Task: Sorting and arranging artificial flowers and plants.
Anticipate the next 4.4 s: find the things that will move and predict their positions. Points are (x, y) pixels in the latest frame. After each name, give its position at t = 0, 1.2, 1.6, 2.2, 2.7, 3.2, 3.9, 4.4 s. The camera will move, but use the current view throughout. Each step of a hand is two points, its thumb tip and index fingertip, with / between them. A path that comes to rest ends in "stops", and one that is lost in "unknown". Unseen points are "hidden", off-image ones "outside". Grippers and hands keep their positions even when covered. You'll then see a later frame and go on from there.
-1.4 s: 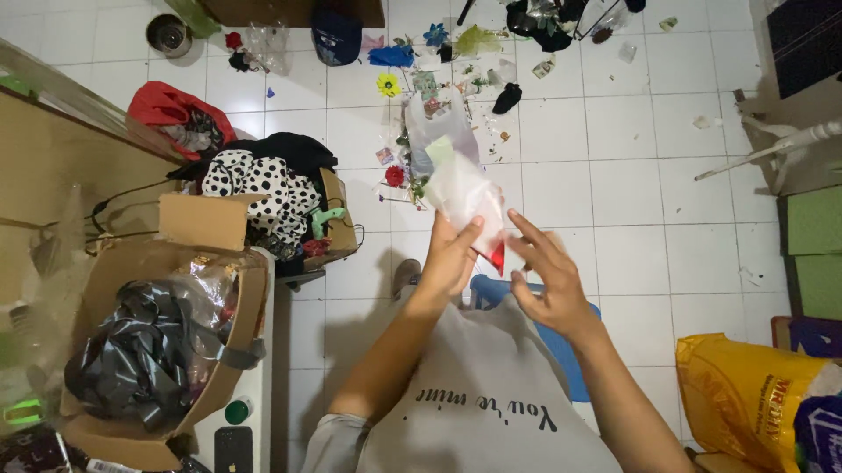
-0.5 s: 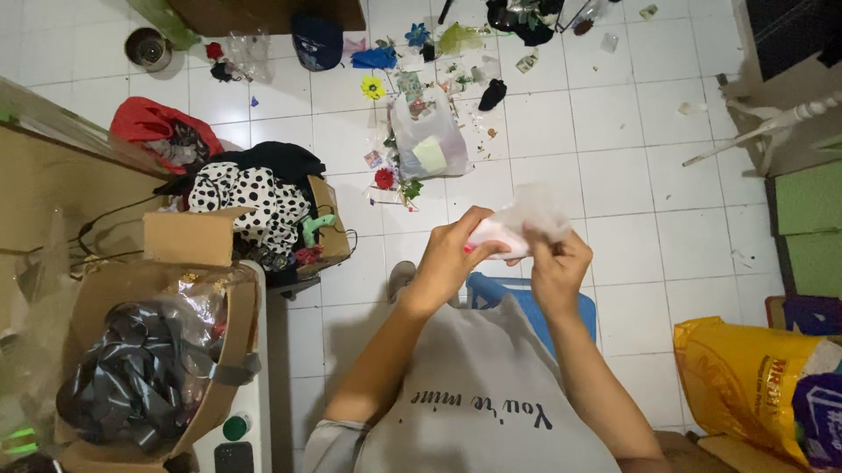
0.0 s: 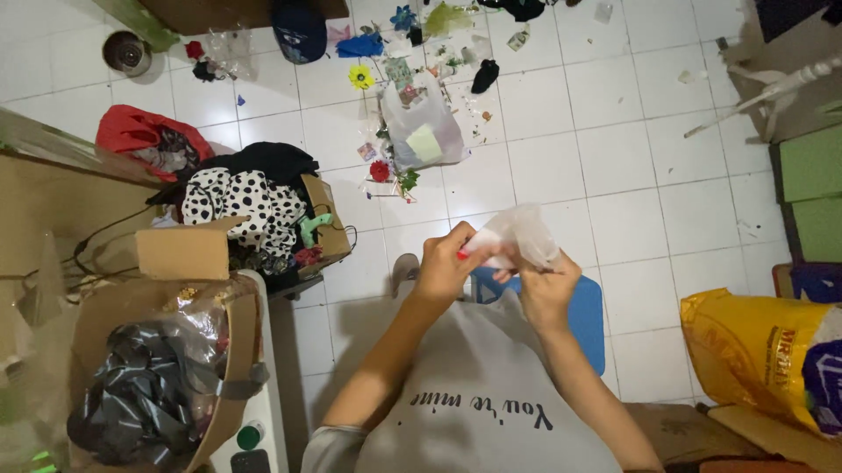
translucent plastic bag with red corner: (510, 239) (508, 212) (595, 154) (821, 57) outside outside outside outside
left hand: (492, 249)/(475, 242) (489, 219)/(492, 200) (591, 167)/(586, 146) (797, 62)/(797, 49) outside outside outside outside
right hand: (514, 247)/(512, 241) (508, 224)/(507, 213) (614, 179)/(627, 146) (838, 78)/outside outside outside outside outside

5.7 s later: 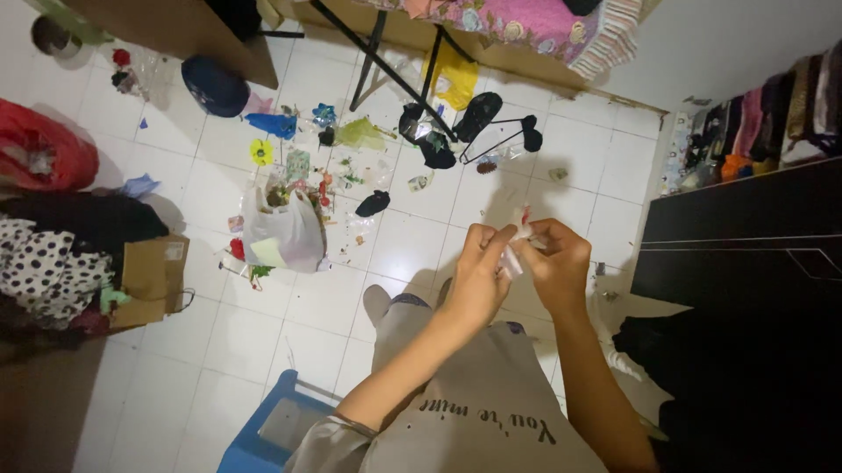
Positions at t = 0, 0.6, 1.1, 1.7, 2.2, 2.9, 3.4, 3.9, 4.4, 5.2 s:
translucent plastic bag with red corner: (517, 244) (512, 225) (491, 225) (490, 223) (472, 233) (474, 245) (417, 226) (329, 180) (287, 71) outside
left hand: (503, 273)/(515, 231) (499, 268)/(507, 232) (487, 259)/(484, 240) (469, 239)/(478, 240) (458, 246)/(440, 237) (464, 277)/(466, 261) (417, 266)/(423, 266) (359, 232)/(345, 208) (313, 127)/(316, 118) outside
right hand: (518, 239)/(523, 232) (519, 225)/(525, 230) (494, 234)/(499, 239) (491, 239)/(498, 240) (479, 242)/(475, 228) (499, 255)/(493, 257) (451, 245)/(453, 230) (373, 210)/(374, 196) (324, 97)/(329, 110) (408, 36)/(403, 54)

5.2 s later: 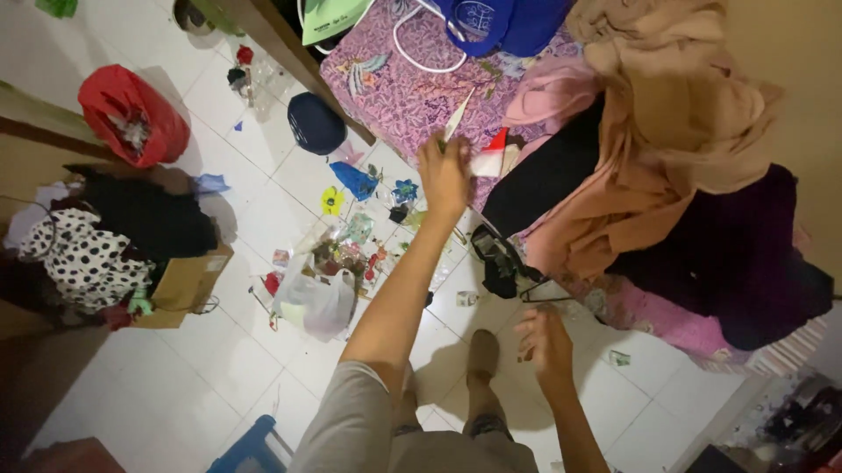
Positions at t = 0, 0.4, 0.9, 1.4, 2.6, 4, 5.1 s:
white digital thermometer: (457, 118) (420, 146) (439, 329) (432, 309) hidden hidden hidden
yellow plastic bag: (557, 240) (557, 240) (557, 240) (557, 240) (557, 240) (553, 257) (352, 266)
black plastic bag: (564, 290) (564, 290) (564, 290) (564, 290) (564, 290) (557, 298) (339, 258)
crumpled clear plastic wrapper: hidden hidden hidden hidden (449, 292) (443, 305) (319, 288)
thin yellow stick: hidden hidden hidden (457, 264) (435, 304) (426, 319) hidden
left hand: (462, 153)/(458, 143) (417, 172)/(413, 163) (445, 353)/(442, 337) (437, 319)/(433, 315) (444, 305)/(441, 301) (437, 307)/(437, 310) (338, 291)/(326, 283)
right hand: (544, 317)/(527, 314) (534, 302)/(523, 306) (443, 339)/(443, 334) (464, 282)/(465, 282) (441, 329)/(441, 324) (549, 311)/(554, 302) (348, 282)/(344, 265)

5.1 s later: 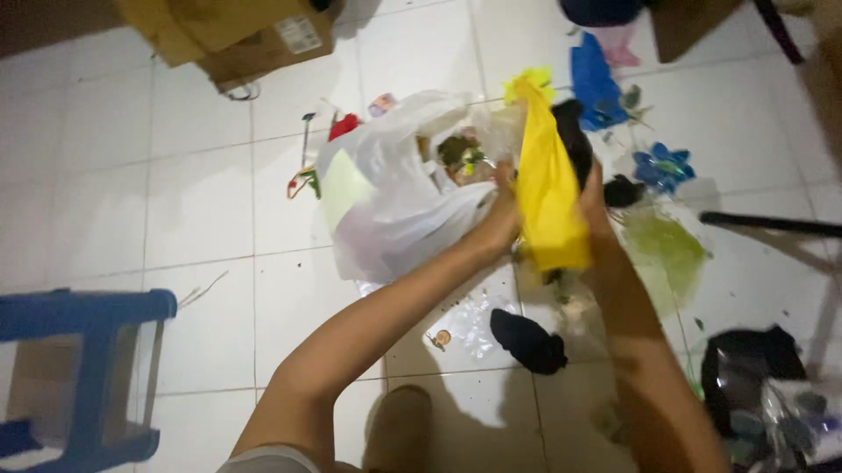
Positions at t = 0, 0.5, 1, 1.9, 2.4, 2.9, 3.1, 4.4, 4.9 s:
white plastic shopping bag: (408, 187) (408, 187) (409, 209) (467, 207) (441, 210) (467, 208) (457, 200) (440, 190) (447, 186)
yellow plastic bag: (550, 184) (599, 141) (707, 148) (433, 222) (414, 220) (445, 214) (448, 211) (449, 211) (455, 200)
black plastic bag: (571, 142) (553, 234) (592, 197) (453, 211) (480, 243) (480, 195) (475, 187) (466, 182) (479, 172)
crumpled clear plastic wrapper: (503, 151) (578, 131) (726, 122) (453, 178) (420, 190) hidden hidden hidden hidden
left hand: (537, 182)/(513, 158) (537, 192)/(557, 200) (461, 150)/(452, 148) (418, 163)/(422, 159) (385, 172)/(385, 160) (416, 180)/(410, 156) (422, 192)/(418, 165) (437, 215)/(427, 184) (452, 208)/(435, 173)
right hand: (558, 188)/(578, 156) (583, 188)/(614, 138) (698, 163)/(685, 135) (463, 247)/(469, 207) (435, 252)/(447, 223) (601, 223)/(598, 223) (595, 267)/(599, 261) (542, 274)/(561, 252) (603, 275)/(609, 277)

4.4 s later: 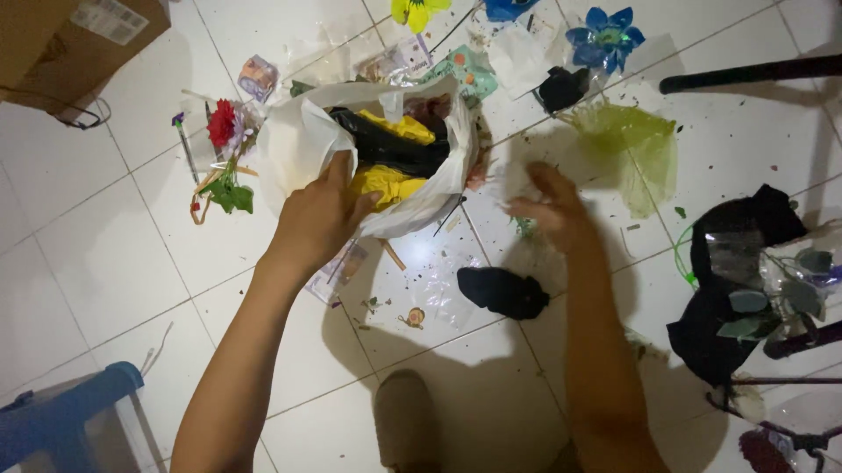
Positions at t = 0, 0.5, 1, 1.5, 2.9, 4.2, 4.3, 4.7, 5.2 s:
white plastic shopping bag: (371, 158) (378, 150) (388, 155) (387, 197) (154, 300) (294, 289) (405, 250) (823, 124) (785, 122)
yellow plastic bag: (388, 181) (391, 165) (363, 170) (370, 222) (164, 309) (245, 280) (364, 237) (809, 99) outside
black plastic bag: (391, 145) (402, 129) (393, 132) (390, 187) (187, 261) (255, 239) (382, 191) outside outside
left hand: (374, 196)/(349, 164) (385, 185)/(352, 149) (329, 158)/(320, 126) (348, 164)/(332, 89) (63, 353)/(30, 298) (212, 210)/(236, 212) (328, 145)/(336, 153) (713, 27)/(702, 16) (745, 49)/(727, 48)
right hand: (512, 204)/(523, 172) (574, 178)/(580, 177) (486, 215)/(481, 210) (514, 174)/(514, 170) (446, 159)/(459, 146) (439, 149)/(448, 155) (532, 158)/(554, 159) outside outside

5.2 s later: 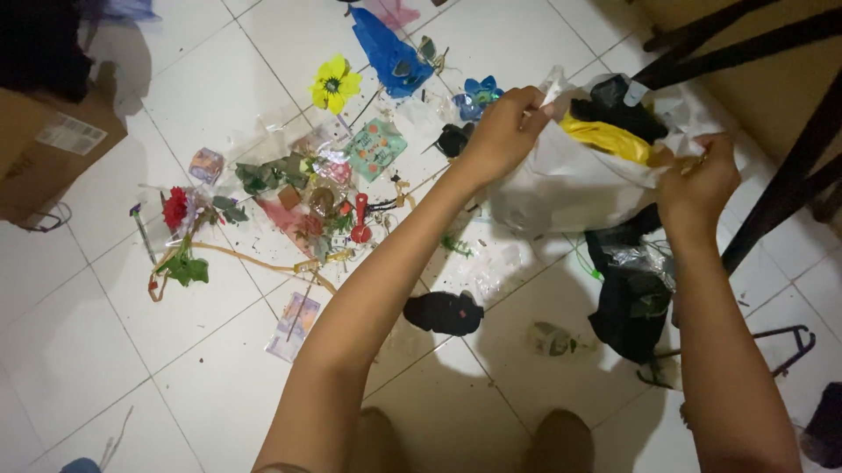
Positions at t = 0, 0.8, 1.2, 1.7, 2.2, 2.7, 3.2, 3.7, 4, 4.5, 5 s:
white plastic shopping bag: (585, 160) (470, 90) (470, 90) hidden hidden hidden hidden hidden hidden hidden hidden
yellow plastic bag: (605, 138) (521, 88) (521, 88) hidden hidden hidden hidden hidden hidden hidden hidden
black plastic bag: (616, 109) (515, 51) (515, 51) hidden hidden hidden hidden hidden hidden hidden hidden
left hand: (553, 108)/(545, 108) (322, 291)/(309, 272) unknown
right hand: (670, 152)/(698, 148) (336, 180)/(334, 172) unknown

